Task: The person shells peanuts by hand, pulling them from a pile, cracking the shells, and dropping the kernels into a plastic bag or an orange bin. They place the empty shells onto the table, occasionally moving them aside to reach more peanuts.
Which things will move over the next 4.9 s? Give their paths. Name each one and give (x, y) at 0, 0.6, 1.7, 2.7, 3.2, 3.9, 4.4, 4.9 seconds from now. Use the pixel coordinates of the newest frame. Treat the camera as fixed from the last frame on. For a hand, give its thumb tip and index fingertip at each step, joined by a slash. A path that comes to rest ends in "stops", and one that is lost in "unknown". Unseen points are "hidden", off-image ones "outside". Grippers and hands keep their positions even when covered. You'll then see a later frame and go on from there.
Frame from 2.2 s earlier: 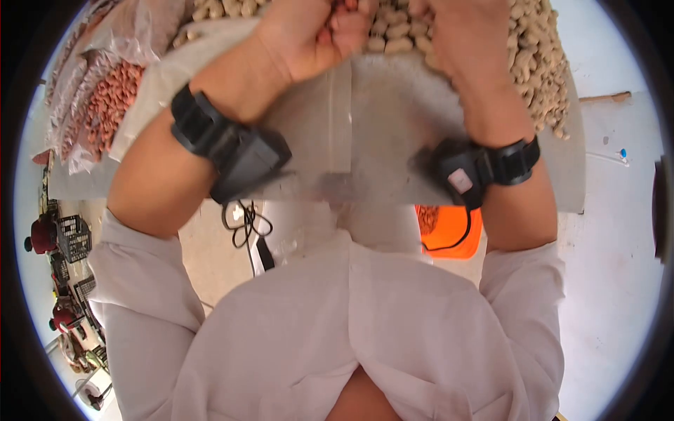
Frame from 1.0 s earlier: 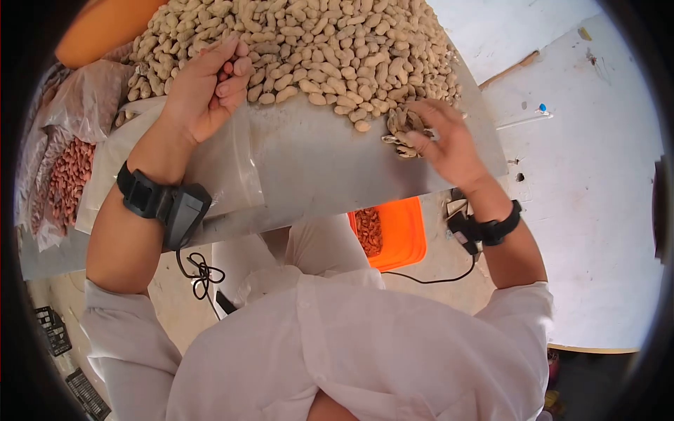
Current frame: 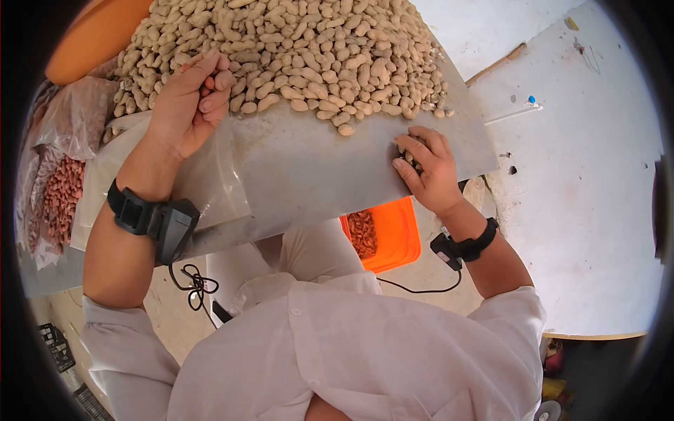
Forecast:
handful of red peanut kernels: (207, 85) (209, 87) (164, 60) (236, 112) (277, 118) (199, 120) hidden hidden
bunch of empty peanut shells: (409, 160) (455, 200) hidden hidden hidden hidden hidden hidden
clear plastic bag: (213, 181) (213, 181) (213, 181) (213, 181) (206, 177) (169, 170) (178, 162) (204, 178)
left hand: (215, 55)/(220, 66) (217, 55)/(224, 65) (184, 36)/(198, 49) (214, 75)/(231, 58) (221, 116)/(217, 112) (197, 82)/(186, 104) (200, 83)/(183, 104) (234, 113)/(217, 122)
right hand: (399, 163)/(403, 143) (451, 196)/(456, 186) (253, 66)/(218, 68) (270, 80)/(236, 78) (303, 88)/(273, 88) (222, 66)/(189, 99) (272, 46)/(264, 38) (346, 96)/(344, 87)

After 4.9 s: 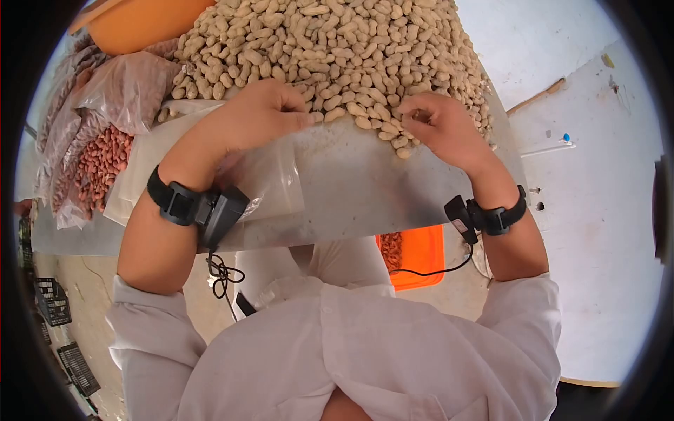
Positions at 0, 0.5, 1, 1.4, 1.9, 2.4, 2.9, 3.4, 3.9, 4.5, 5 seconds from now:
peanut pod: hidden hidden hidden hidden (315, 50) (308, 69) (312, 80) (314, 88) (314, 78) (332, 67) (318, 76)
left hand: (307, 122)/(288, 126) (311, 92)/(304, 99) (309, 92)/(301, 98) (307, 90)/(303, 95) (306, 69)/(309, 56) (314, 74)/(313, 81) (314, 87)/(316, 91) (315, 77)/(319, 82) (320, 84)/(319, 92) (305, 61)/(315, 69) (296, 70)/(312, 72)
right hand: (410, 124)/(409, 114) (365, 108)/(360, 104) (356, 109)/(350, 106) (363, 107)/(354, 98) (328, 59)/(329, 48) (321, 82)/(315, 59) (312, 90)/(304, 77) (310, 102)/(301, 70) (314, 98)/(306, 68) (320, 79)/(320, 53) (323, 90)/(311, 61)

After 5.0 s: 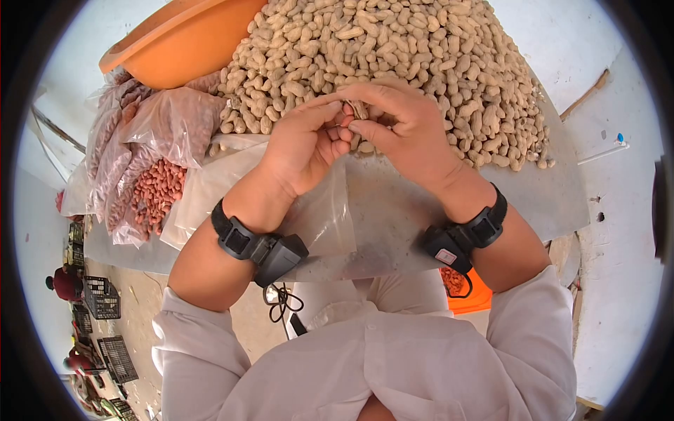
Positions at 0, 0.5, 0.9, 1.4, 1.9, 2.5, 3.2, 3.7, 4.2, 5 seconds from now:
left hand: (335, 104)/(351, 104) (339, 103)/(343, 116) (348, 108)/(360, 109) (345, 105)/(356, 109) (333, 95)/(347, 98) (338, 99)/(351, 101) (358, 118)/(362, 112) (361, 123)/(362, 125) (359, 119)/(363, 123) (360, 116)/(361, 116)
right hand: (364, 125)/(346, 96) (364, 120)/(346, 99) (372, 119)/(349, 91) (358, 121)/(353, 84) (392, 147)/(388, 142) (386, 130)/(384, 127) (367, 103)/(361, 100) (362, 113)/(365, 108) (363, 105)/(358, 108) (364, 104)/(361, 103)

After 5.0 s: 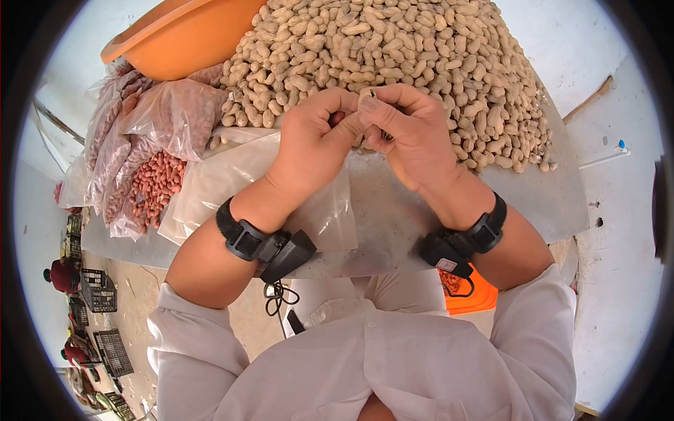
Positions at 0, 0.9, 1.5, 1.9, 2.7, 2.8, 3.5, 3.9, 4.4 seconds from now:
peanut pod: (366, 98) (367, 94) (343, 103) (355, 116) (357, 118) (363, 110) hidden hidden hidden
peanut pod: hidden hidden hidden hidden hidden hidden (389, 139) (387, 139) (373, 105)
left hand: (365, 113)/(366, 113) (353, 98)/(367, 110) (331, 99)/(342, 113) (341, 116)/(349, 127) (343, 115)/(349, 128) (348, 112)/(358, 125) (331, 93)/(353, 92) (335, 95)/(354, 95) (343, 99)/(359, 94)
right hand: (370, 101)/(366, 99) (369, 96)/(360, 97) (362, 115)/(356, 101) (361, 124)/(355, 110) (359, 126)/(350, 108) (365, 120)/(360, 100) (403, 103)/(399, 100) (398, 141)/(395, 134) (388, 115)/(385, 101)

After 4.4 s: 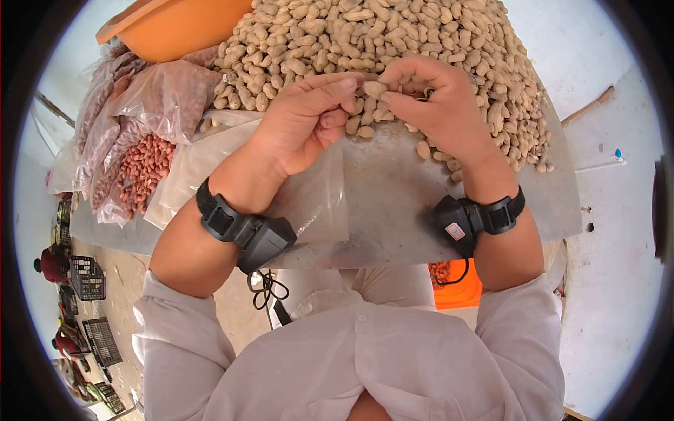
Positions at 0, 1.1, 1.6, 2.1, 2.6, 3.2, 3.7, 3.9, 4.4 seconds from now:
peanut pod: (375, 89) (359, 92) (372, 84) (358, 88) (350, 99) (409, 71) hidden hidden hidden
peanut pod: hidden hidden hidden hidden hidden hidden (385, 105) (383, 106) (362, 92)
left hand: (344, 82)/(360, 79) (364, 98)/(365, 100) (355, 81)/(363, 89) (337, 72)/(357, 82) (345, 78)/(357, 107) (341, 75)/(364, 91) (330, 69)/(352, 80) (336, 71)/(354, 81) (362, 92)/(366, 89)
right hand: (390, 101)/(387, 87) (356, 99)/(348, 79) (363, 97)/(361, 75) (364, 102)/(364, 80) (362, 108)/(354, 91) (418, 58)/(406, 56) (395, 106)/(383, 98) (399, 104)/(387, 101) (368, 106)/(374, 99)

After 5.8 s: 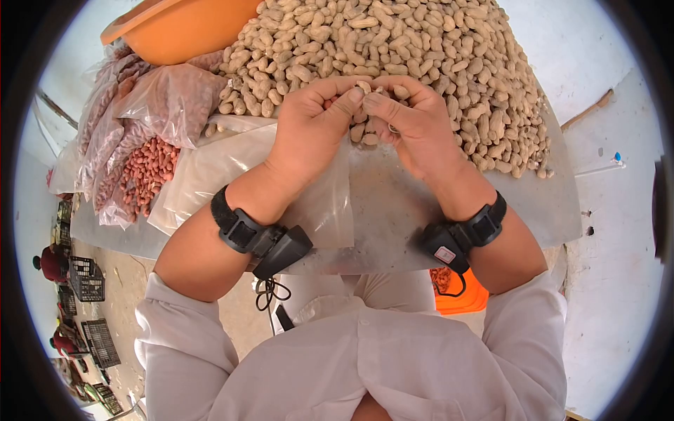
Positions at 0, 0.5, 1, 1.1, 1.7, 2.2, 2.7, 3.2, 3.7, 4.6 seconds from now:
peanut pod: (364, 88) (376, 110) (365, 87) (364, 91) (365, 95) (456, 87) hidden hidden hidden hidden
left hand: (358, 93)/(370, 87) (365, 103)/(374, 101) (349, 88)/(366, 84) (350, 89)/(362, 96) (345, 85)/(347, 107) (351, 93)/(366, 93) (359, 91)/(364, 100) (348, 88)/(365, 89) (351, 92)/(364, 85) (350, 84)/(364, 75)
right hand: (372, 96)/(371, 88) (384, 92)/(376, 87) (374, 103)/(367, 81) (372, 108)/(367, 86) (377, 106)/(369, 85) (477, 91)/(445, 91) (492, 292)/(487, 290) (496, 302)/(493, 286) (453, 166)/(438, 151) (384, 86)/(375, 78)

